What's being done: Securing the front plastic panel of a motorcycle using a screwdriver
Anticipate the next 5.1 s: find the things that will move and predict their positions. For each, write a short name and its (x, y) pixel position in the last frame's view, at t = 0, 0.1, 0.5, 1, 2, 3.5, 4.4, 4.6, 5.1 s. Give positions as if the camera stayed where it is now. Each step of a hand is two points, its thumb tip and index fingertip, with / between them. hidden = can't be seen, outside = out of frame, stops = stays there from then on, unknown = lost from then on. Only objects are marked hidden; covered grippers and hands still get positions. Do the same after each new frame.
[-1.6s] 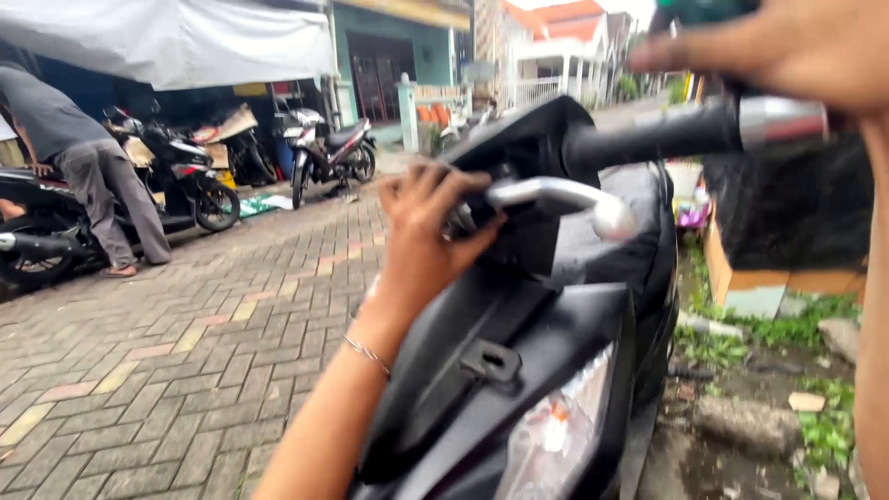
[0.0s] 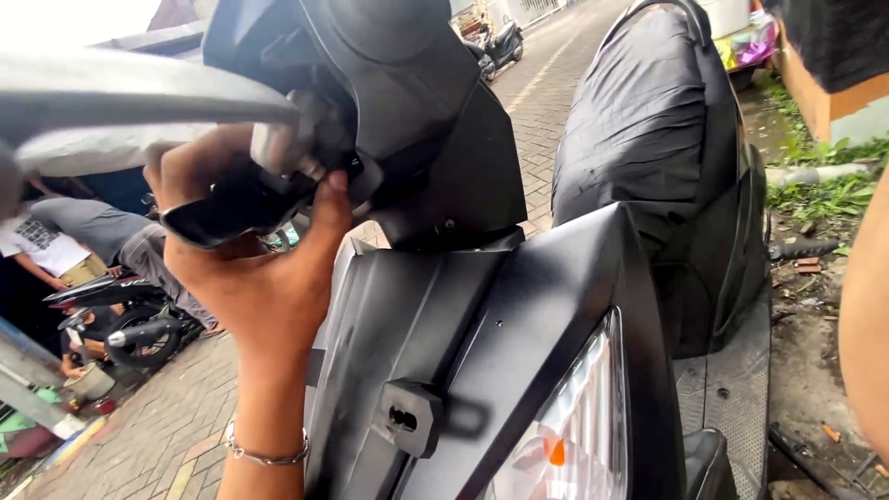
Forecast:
left hand: (334, 171)/(266, 149) (337, 174)/(267, 155) (324, 178)/(254, 155) (323, 232)/(234, 180) (232, 392)/(260, 201) (152, 174)/(167, 167) (184, 180)/(194, 150) (201, 192)/(209, 172) (173, 169)/(182, 186)

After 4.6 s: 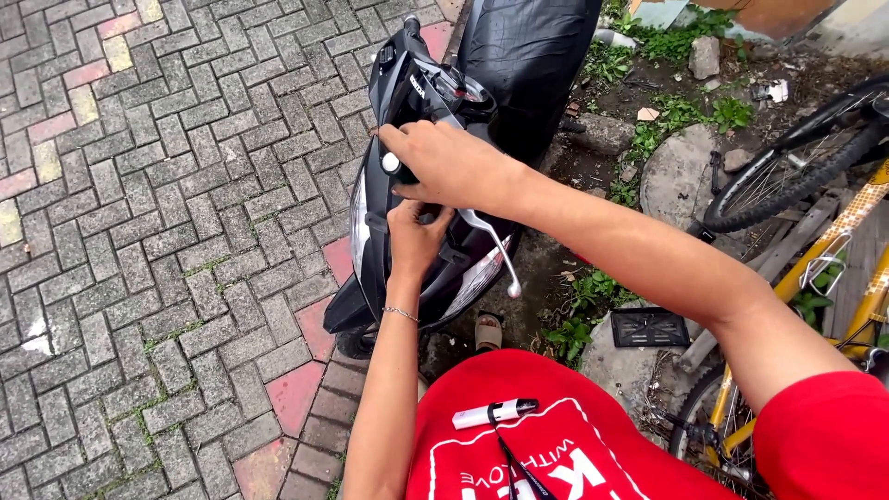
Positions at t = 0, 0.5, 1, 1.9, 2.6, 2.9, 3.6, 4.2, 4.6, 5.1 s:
green-handled screwdriver: (396, 167) (401, 162) (386, 164) (425, 177) hidden hidden hidden hidden (443, 192) (501, 250)
silver brake lever: (496, 242) (496, 242) (496, 242) (496, 242) (496, 242) (496, 242) (509, 242) (505, 240) (509, 240) (492, 224)
left hand: (447, 199)/(444, 188) (439, 191)/(437, 193) (437, 192)/(425, 218) (460, 189)/(454, 198) (443, 195)/(444, 210) (447, 197)/(446, 221) (503, 236)/(518, 236) (500, 231)/(514, 230) (504, 234)/(504, 238) (485, 256)/(507, 238)
right hand: (402, 191)/(395, 148) (399, 182)/(403, 143) (382, 132)/(389, 168) (409, 144)/(435, 182) (408, 170)/(397, 181) (398, 155)/(410, 186) (408, 161)/(435, 192) (379, 155)/(395, 182) (411, 159)/(418, 187) (551, 332)/(552, 328)

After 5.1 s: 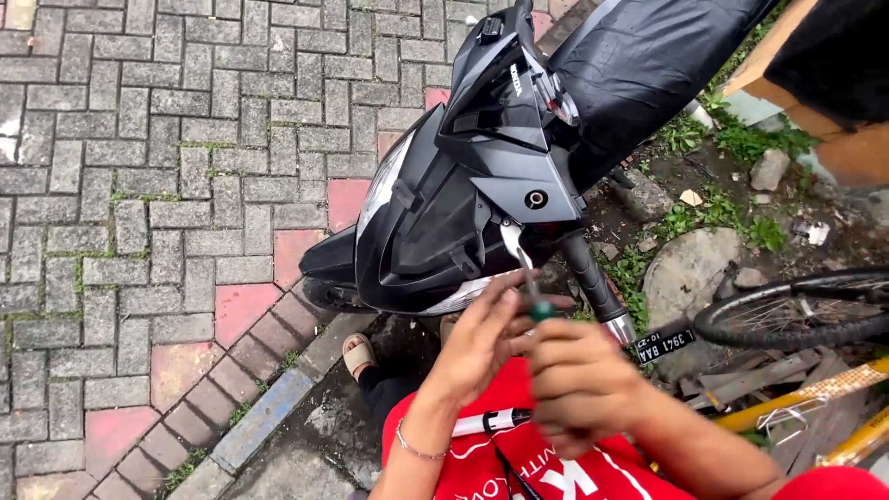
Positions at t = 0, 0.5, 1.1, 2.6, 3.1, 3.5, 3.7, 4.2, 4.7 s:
green-handled screwdriver: (538, 306) (444, 264) (450, 188) (467, 166) (466, 181) (468, 168) (467, 164) (476, 172) hidden
silver brake lever: (522, 257) (522, 257) (523, 266) (524, 265) (524, 263) (523, 263) (521, 261) (532, 275) (532, 275)
left hand: (508, 292)/(536, 281) (485, 263)/(489, 253) (469, 186)/(475, 188) (506, 181)/(500, 180) (498, 186)/(500, 193) (493, 174)/(499, 184) (494, 173)/(499, 182) (503, 183)/(494, 197) (504, 197)/(506, 177)
right hand: (558, 428)/(554, 415) (464, 350)/(471, 303) (520, 301)/(503, 291) (520, 300)/(500, 294) (521, 296)/(499, 291) (520, 297)/(498, 293) (519, 295)/(497, 293) (576, 302)/(565, 230) (445, 162)/(461, 187)

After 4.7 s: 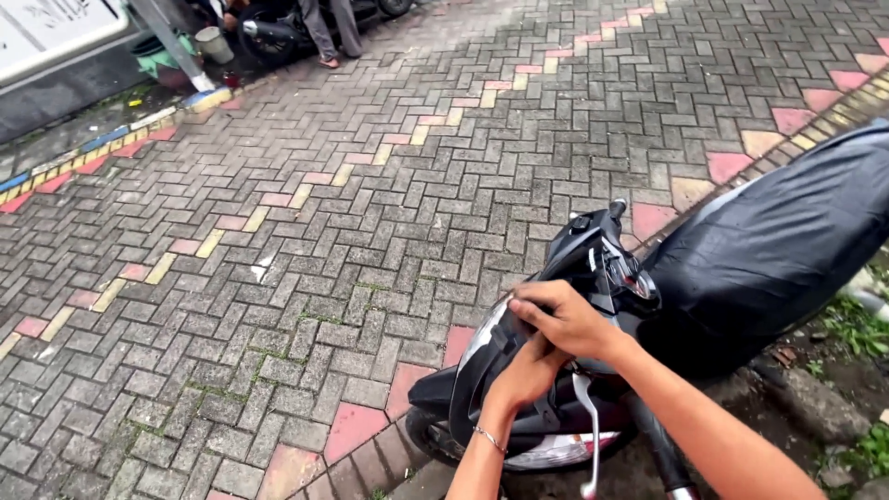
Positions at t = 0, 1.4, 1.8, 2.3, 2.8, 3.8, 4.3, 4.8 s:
left hand: (570, 346)/(578, 333) (547, 335)/(549, 322) (552, 339)/(555, 325) (547, 335)/(556, 338) (545, 344)/(554, 334) (551, 387)/(530, 405) unknown
right hand: (511, 307)/(524, 327) (487, 273)/(462, 251) (465, 318)/(402, 263) (511, 396)/(443, 328) (500, 410)/(435, 353) (537, 308)/(552, 333) (527, 332)/(548, 353) (521, 321)/(547, 349)

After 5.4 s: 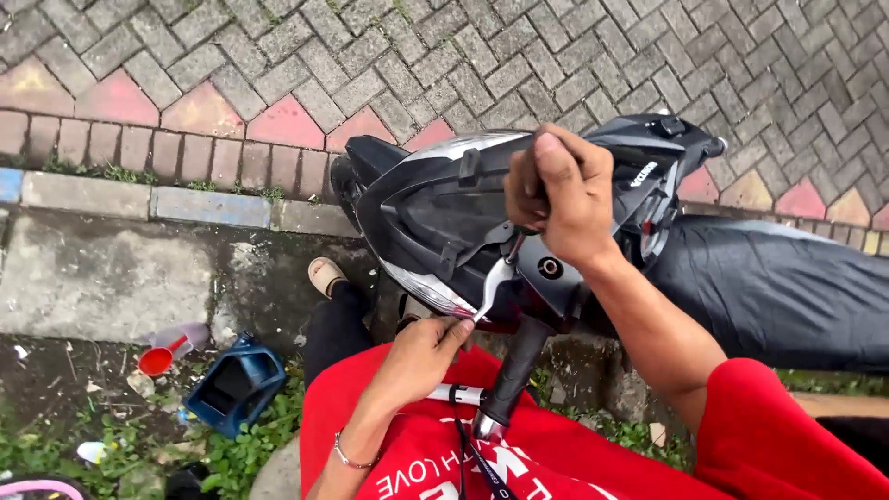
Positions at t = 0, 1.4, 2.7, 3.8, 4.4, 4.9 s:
green-handled screwdriver: (520, 239) (515, 221) (503, 208) (506, 227) (496, 232) (655, 250)
silver brake lever: (486, 299) (482, 301) (476, 276) (435, 338) (473, 294) (439, 341)
left hand: (468, 322)/(457, 357) (473, 329)/(466, 360) (508, 303)/(487, 283) (542, 316)/(507, 291) (500, 310)/(480, 304) (553, 298)/(508, 269)
right hand: (538, 144)/(539, 186) (552, 179)/(571, 198) (539, 138)/(542, 177) (525, 157)/(544, 189) (524, 170)/(535, 198) unknown

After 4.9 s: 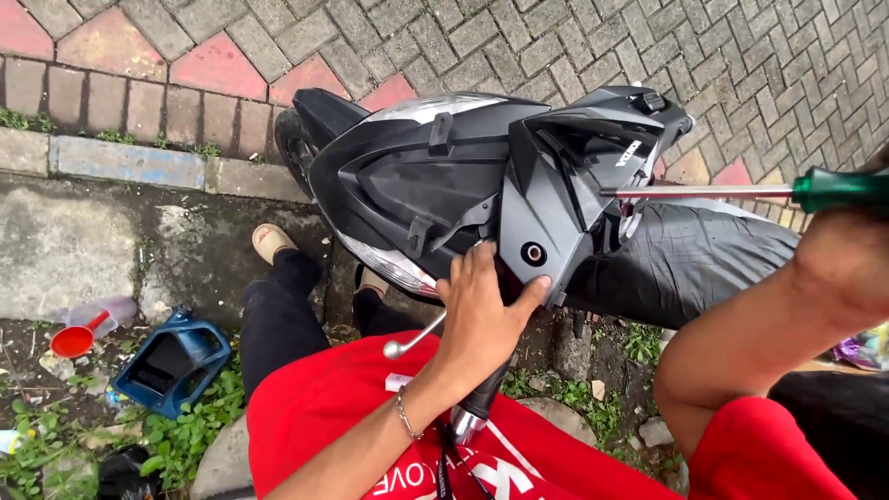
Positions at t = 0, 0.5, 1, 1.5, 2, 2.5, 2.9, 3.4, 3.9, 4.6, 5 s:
green-handled screwdriver: (663, 234) (768, 250) (608, 312) (526, 362) (526, 356) (527, 356) (528, 354) (545, 346) (580, 339) stops
left hand: (543, 280)/(492, 246) (544, 280)/(499, 252) (543, 275)/(497, 251) (537, 261)/(501, 252) (536, 261)/(501, 253) (537, 261)/(501, 254) (536, 259)/(501, 254) (540, 274)/(505, 255) (524, 292)/(509, 257) (517, 277)/(505, 253) (523, 278)/(517, 257)

